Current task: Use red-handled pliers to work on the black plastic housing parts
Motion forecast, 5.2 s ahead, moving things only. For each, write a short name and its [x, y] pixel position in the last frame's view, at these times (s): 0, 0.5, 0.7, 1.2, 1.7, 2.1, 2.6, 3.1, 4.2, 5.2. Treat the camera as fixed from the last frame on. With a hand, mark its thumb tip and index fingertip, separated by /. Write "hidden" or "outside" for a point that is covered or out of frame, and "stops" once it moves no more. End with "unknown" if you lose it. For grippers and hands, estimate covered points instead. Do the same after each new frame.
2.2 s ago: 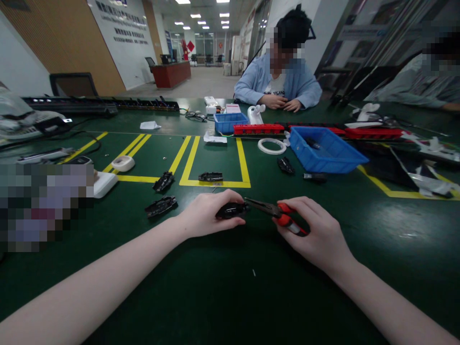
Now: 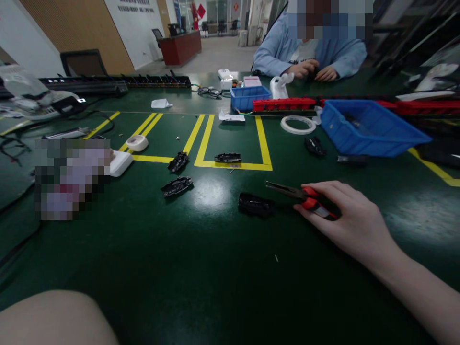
red-handled needle-nose pliers: [305, 198] [306, 199] [304, 201] [307, 202] [303, 208] [304, 206] [307, 205] stops
right hand: [299, 206]/[303, 190] [296, 211]/[302, 192] [297, 213]/[302, 194] [298, 213]/[305, 196] [295, 219]/[300, 200] [298, 217]/[301, 198] [302, 214]/[306, 199] [305, 213]/[304, 201] [311, 213]/[307, 200] [312, 213]/[308, 201]

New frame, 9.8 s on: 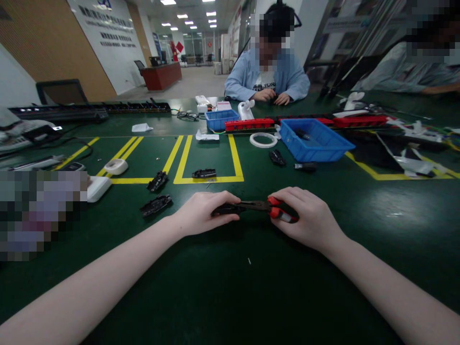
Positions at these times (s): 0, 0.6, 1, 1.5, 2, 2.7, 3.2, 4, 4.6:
left hand: [235, 217]/[238, 203] [234, 216]/[238, 203] [233, 216]/[238, 203] [235, 219]/[237, 203] [237, 219]/[237, 203] [237, 218]/[234, 205] [235, 215]/[237, 203] [234, 211]/[236, 208] [234, 230]/[238, 209]

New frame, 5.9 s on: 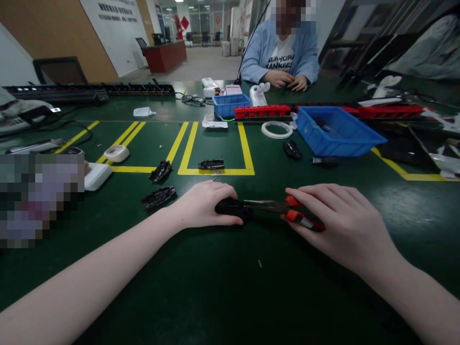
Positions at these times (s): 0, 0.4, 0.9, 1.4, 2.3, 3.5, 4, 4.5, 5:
red-handled needle-nose pliers: [287, 209] [281, 220] [282, 222] [289, 214] [292, 212] [294, 211] [293, 212] stops
black plastic housing: [234, 209] [239, 219] [240, 220] [243, 220] [249, 222] stops
left hand: [241, 222]/[235, 203] [249, 234]/[244, 213] [249, 233]/[243, 213] [253, 235]/[248, 208] [251, 207]/[253, 210] [246, 206]/[243, 210] stops
right hand: [296, 212]/[289, 193] [298, 219]/[282, 201] [297, 224]/[278, 206] [289, 223]/[279, 201] [292, 219]/[281, 198] [296, 219]/[286, 197] [296, 221]/[285, 201] [297, 224]/[292, 214] [296, 221]/[291, 209]

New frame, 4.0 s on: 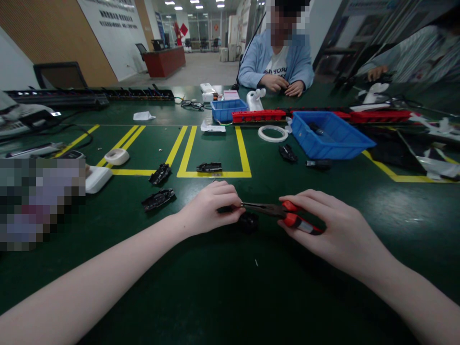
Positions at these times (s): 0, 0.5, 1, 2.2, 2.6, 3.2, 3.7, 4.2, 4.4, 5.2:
red-handled needle-nose pliers: [287, 213] [289, 216] [286, 215] [293, 212] [296, 211] [296, 211] [290, 214] [289, 216] [285, 219] [291, 212]
black plastic housing: [246, 222] [246, 222] [246, 222] [239, 217] [237, 209] [236, 211] [235, 214] [238, 220] [236, 219] [236, 212]
left hand: [243, 207]/[238, 212] [243, 208]/[239, 212] [240, 207]/[238, 211] [244, 230]/[245, 210] [245, 222]/[242, 203] [246, 222]/[241, 204] [247, 231]/[244, 210] [252, 240]/[234, 215] [252, 238]/[233, 216] [251, 225]/[239, 208]
right hand: [290, 221]/[280, 202] [291, 224]/[286, 215] [290, 221]/[285, 210] [296, 219]/[290, 210] [299, 219]/[292, 208] [300, 218]/[294, 208] [292, 222]/[287, 211] [290, 223]/[284, 212] [287, 225]/[280, 213] [293, 219]/[283, 203]

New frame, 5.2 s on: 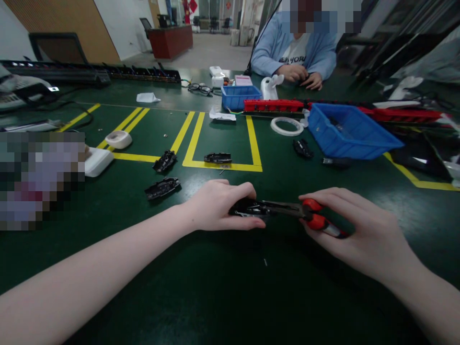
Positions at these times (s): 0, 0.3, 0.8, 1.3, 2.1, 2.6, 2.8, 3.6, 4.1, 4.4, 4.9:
red-handled needle-nose pliers: [308, 213] [308, 215] [301, 214] [299, 216] [299, 221] [295, 222] [297, 218] [293, 217] stops
black plastic housing: [249, 208] [249, 208] [247, 212] [245, 215] [249, 222] [244, 220] [246, 216] stops
left hand: [265, 224]/[250, 204] [264, 227]/[252, 205] [261, 227]/[256, 204] [259, 229]/[253, 211] [260, 236]/[259, 216] [259, 236]/[258, 213] [260, 234]/[256, 210] [262, 231]/[257, 207] [261, 226]/[259, 207] [261, 232]/[253, 212] [253, 226]/[253, 212]
right hand: [310, 220]/[301, 202] [309, 222]/[301, 208] [304, 220]/[298, 209] [305, 220]/[299, 211] [301, 225]/[298, 221] [301, 226]/[298, 221] [299, 223]/[297, 220] [293, 221]/[297, 223] [293, 221]/[295, 222] [294, 223]/[293, 221] [293, 224]/[290, 219]

